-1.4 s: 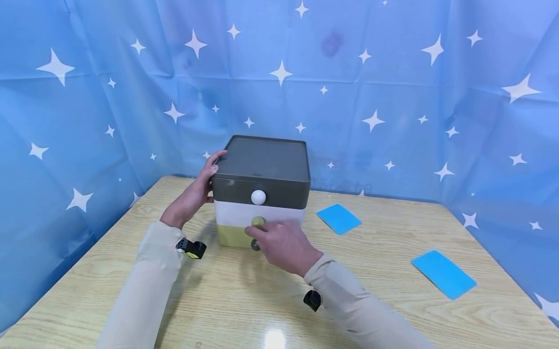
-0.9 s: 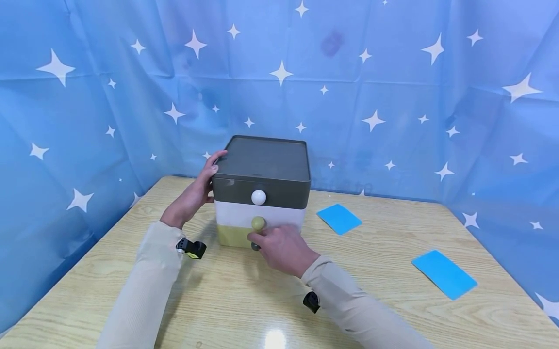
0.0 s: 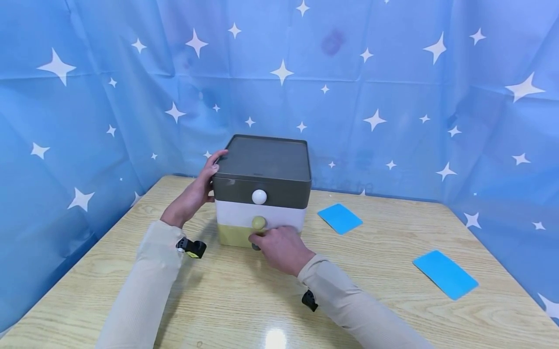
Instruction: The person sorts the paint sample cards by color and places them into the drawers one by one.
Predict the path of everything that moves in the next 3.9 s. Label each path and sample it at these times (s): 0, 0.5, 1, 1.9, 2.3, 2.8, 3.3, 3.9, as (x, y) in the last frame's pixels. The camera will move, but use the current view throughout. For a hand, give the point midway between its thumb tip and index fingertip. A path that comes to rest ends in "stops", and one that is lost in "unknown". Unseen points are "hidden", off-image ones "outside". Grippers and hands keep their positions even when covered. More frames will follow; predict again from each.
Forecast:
olive green drawer with gray knob: (252, 237) (252, 236) (253, 240) (256, 249) (255, 254) (254, 257) stops
right hand: (267, 244) (267, 243) (269, 249) (270, 266) (269, 274) (266, 281) (266, 287) (280, 280)

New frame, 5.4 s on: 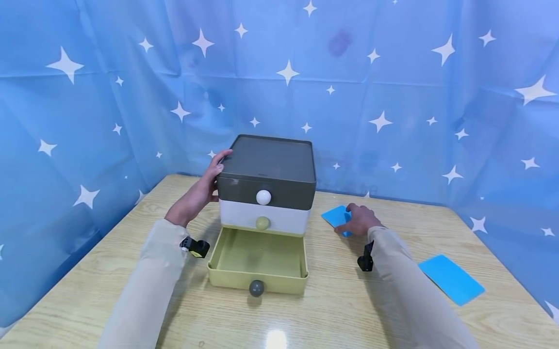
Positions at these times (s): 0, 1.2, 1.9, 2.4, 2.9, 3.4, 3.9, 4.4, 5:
blue paint sample card: (342, 220) (344, 238) (337, 251) (327, 261) (309, 262) (290, 261) (278, 258) (278, 257) (273, 255)
right hand: (348, 220) (351, 245) (347, 259) (336, 270) (319, 272) (301, 272) (290, 268) (289, 265) (294, 264)

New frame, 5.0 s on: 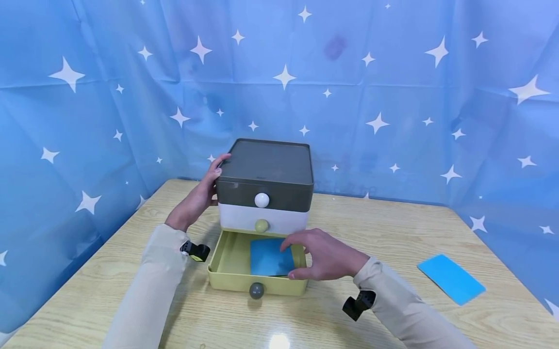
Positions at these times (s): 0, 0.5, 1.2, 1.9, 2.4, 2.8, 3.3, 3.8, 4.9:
blue paint sample card: (452, 279) (452, 279) (452, 279) (452, 279) (445, 278) (443, 277) (442, 279) (431, 276) (380, 263)
right hand: (292, 265) (324, 248) (404, 244) (430, 261) (435, 267) (435, 266) (435, 268) (424, 263) (381, 260)

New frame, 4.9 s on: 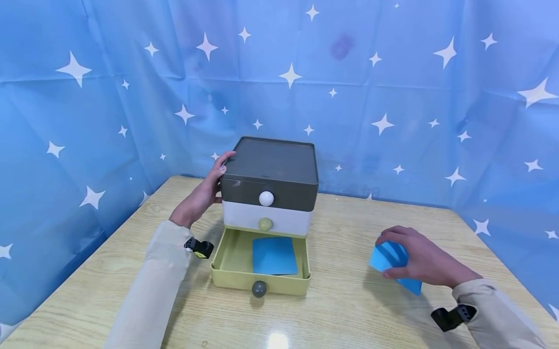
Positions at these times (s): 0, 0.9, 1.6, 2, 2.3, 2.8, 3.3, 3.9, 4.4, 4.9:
blue paint sample card: (397, 267) (369, 267) (351, 265) (341, 265) (334, 265) (319, 265) (308, 265) (290, 264) (282, 263) (280, 263)
right hand: (385, 261) (358, 265) (342, 264) (333, 266) (326, 267) (311, 270) (300, 271) (281, 269) (274, 265) (271, 265)

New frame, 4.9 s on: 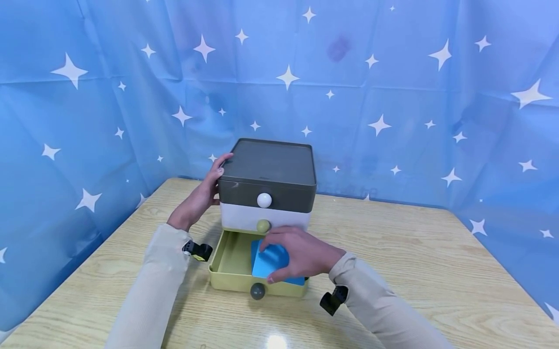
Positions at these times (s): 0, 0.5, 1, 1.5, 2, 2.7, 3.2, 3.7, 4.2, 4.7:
olive green drawer with gray knob: (259, 265) (259, 265) (259, 265) (259, 265) (258, 264) (259, 260) (260, 251) (260, 244) stops
right hand: (269, 266) (272, 263) (267, 271) (257, 299) (261, 300) (260, 290) (262, 271) (264, 256) stops

